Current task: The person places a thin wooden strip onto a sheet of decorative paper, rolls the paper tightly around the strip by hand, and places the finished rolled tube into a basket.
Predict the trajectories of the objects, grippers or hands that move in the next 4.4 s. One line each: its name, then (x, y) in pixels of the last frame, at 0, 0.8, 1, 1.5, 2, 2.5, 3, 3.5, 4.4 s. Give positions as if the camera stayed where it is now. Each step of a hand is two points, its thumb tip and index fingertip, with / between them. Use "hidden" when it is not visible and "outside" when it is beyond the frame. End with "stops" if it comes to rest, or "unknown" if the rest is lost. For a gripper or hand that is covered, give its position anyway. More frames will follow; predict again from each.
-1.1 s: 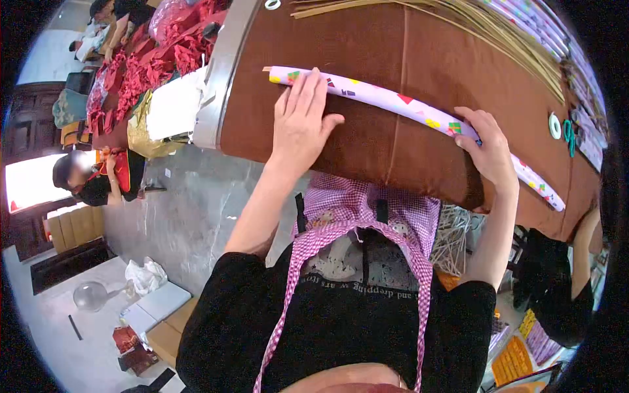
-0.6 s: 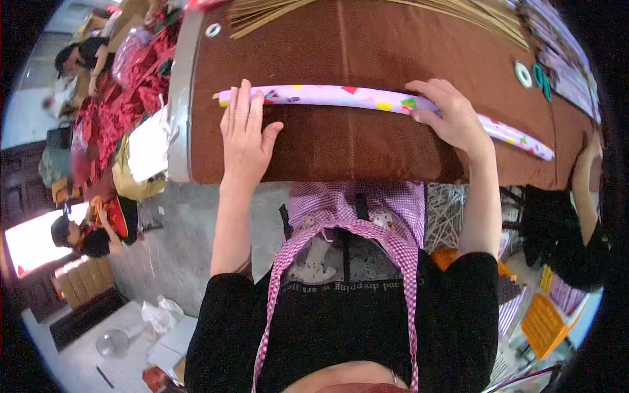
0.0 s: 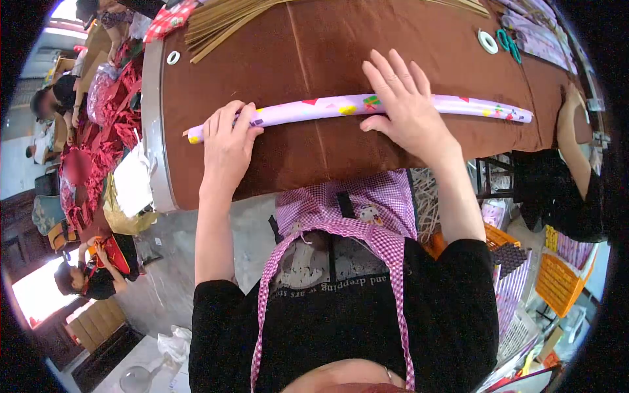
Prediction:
purple patterned paper tube: (362, 104) (366, 105) (373, 105) (381, 105) (403, 101) (410, 102) (419, 105) (427, 97) (476, 80)
left hand: (257, 130)/(252, 104) (254, 128)/(251, 100) (253, 128)/(252, 99) (253, 128)/(251, 99) (250, 128)/(247, 97) (234, 131)/(231, 105) (226, 134)/(223, 105) (229, 137)/(225, 111) (396, 98)/(397, 69)
right hand: (366, 123)/(364, 67) (359, 123)/(351, 87) (331, 147)/(339, 90) (343, 140)/(365, 79) (379, 127)/(406, 74) (396, 122)/(416, 78) (494, 122)/(517, 108) (505, 113)/(509, 98) (460, 104)/(459, 72)

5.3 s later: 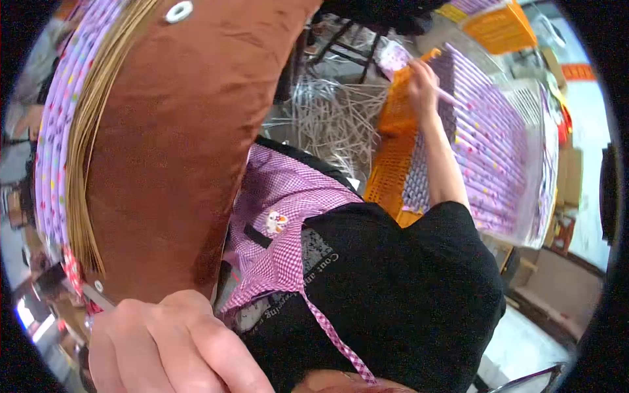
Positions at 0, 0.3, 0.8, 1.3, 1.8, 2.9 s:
purple patterned paper tube: hidden hidden hidden hidden (488, 166) (462, 150)
right hand: (413, 72)/(408, 61) (498, 161)/(502, 154) (466, 152)/(472, 144) (455, 140)/(462, 136) (447, 143)/(451, 136) (401, 111)/(403, 98)

